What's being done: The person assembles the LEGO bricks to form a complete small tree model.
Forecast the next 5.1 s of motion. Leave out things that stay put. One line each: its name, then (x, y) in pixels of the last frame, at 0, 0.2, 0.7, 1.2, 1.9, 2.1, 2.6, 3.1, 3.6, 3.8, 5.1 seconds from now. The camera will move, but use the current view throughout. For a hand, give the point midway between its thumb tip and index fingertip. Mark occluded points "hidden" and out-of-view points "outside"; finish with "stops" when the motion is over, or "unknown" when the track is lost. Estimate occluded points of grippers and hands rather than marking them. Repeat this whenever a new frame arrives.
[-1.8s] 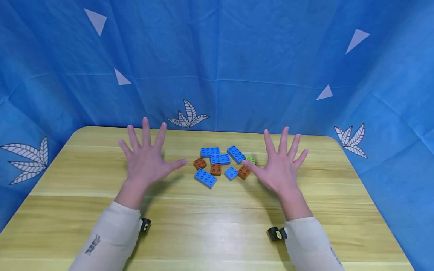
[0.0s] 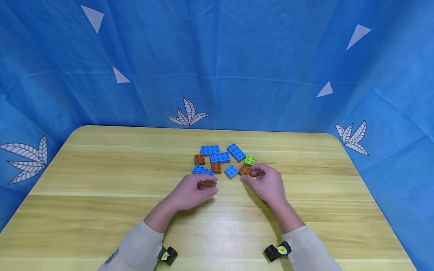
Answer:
brown square brick: (245, 171) (244, 174) (229, 187) (226, 179) (227, 176) (228, 176) (228, 177) (227, 177) stops
brown square brick: (216, 167) (216, 167) (216, 167) (219, 167) (221, 166) (221, 166) (219, 166) (217, 167) (220, 167) (221, 167) (223, 172)
long blue brick: (203, 172) (201, 170) (198, 165) (197, 162) stops
small blue square brick: (231, 172) (231, 172) (231, 172) (231, 168) (231, 162) stops
left hand: (219, 184) (217, 182) (215, 173) (218, 168) (221, 167) (221, 166) (220, 166) (218, 168) (220, 169) (220, 170) (223, 174)
right hand: (247, 174) (247, 177) (233, 188) (230, 181) (231, 177) (231, 177) (231, 177) (230, 178) (229, 177) (228, 177) (225, 177)

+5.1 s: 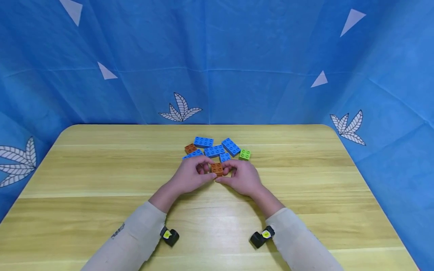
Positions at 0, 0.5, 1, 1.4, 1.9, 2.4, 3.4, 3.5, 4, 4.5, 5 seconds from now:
left hand: (217, 170) (217, 171) (218, 168) (218, 168) (218, 168) (217, 168) (189, 142) (186, 141) (187, 148) stops

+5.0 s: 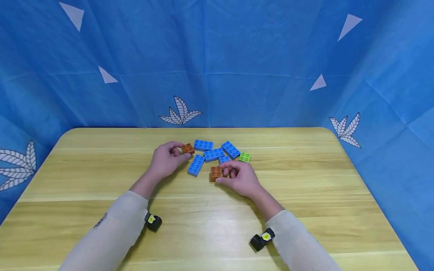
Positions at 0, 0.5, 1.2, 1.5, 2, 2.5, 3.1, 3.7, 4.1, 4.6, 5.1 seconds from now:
brown square brick: (188, 149) (200, 156) (214, 166) (216, 168) stops
left hand: (189, 151) (202, 156) (215, 167) (217, 168) (219, 169) (219, 168) (218, 168) (200, 161) (195, 166) (192, 165) (199, 160)

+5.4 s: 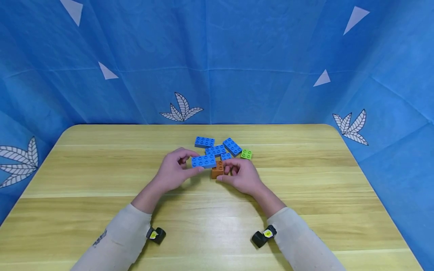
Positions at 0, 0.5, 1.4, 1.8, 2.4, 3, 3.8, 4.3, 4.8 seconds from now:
right hand: (221, 172) (221, 172) (218, 164) (216, 164) (216, 163) (217, 166) stops

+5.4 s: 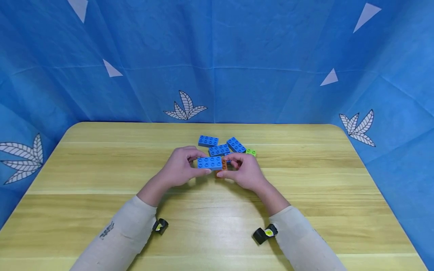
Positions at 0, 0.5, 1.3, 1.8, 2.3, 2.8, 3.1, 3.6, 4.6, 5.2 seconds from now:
long blue brick: (220, 151) (220, 151) (220, 151) (220, 151) (220, 151) (220, 151) (220, 151) (219, 150) (227, 150) (235, 158)
right hand: (221, 167) (221, 167) (218, 163) (217, 164) (230, 147) (230, 142) (230, 143) (226, 149) (234, 150) (243, 158)

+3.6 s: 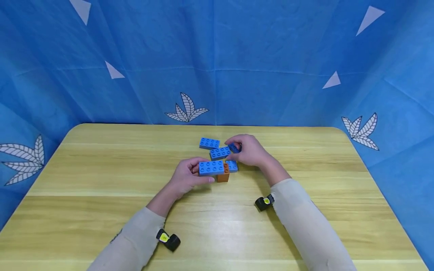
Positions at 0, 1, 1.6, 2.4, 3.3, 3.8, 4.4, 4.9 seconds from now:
long blue brick: (220, 153) (228, 152) (237, 161) (235, 166) stops
small blue square brick: (232, 166) (233, 169) (233, 169) hidden hidden hidden hidden (230, 155)
left hand: (215, 170) (214, 170) (214, 170) (223, 159) (227, 166) stops
right hand: (227, 151) (235, 153) (244, 161) (243, 166) (243, 167) (243, 167) (238, 173) (234, 173)

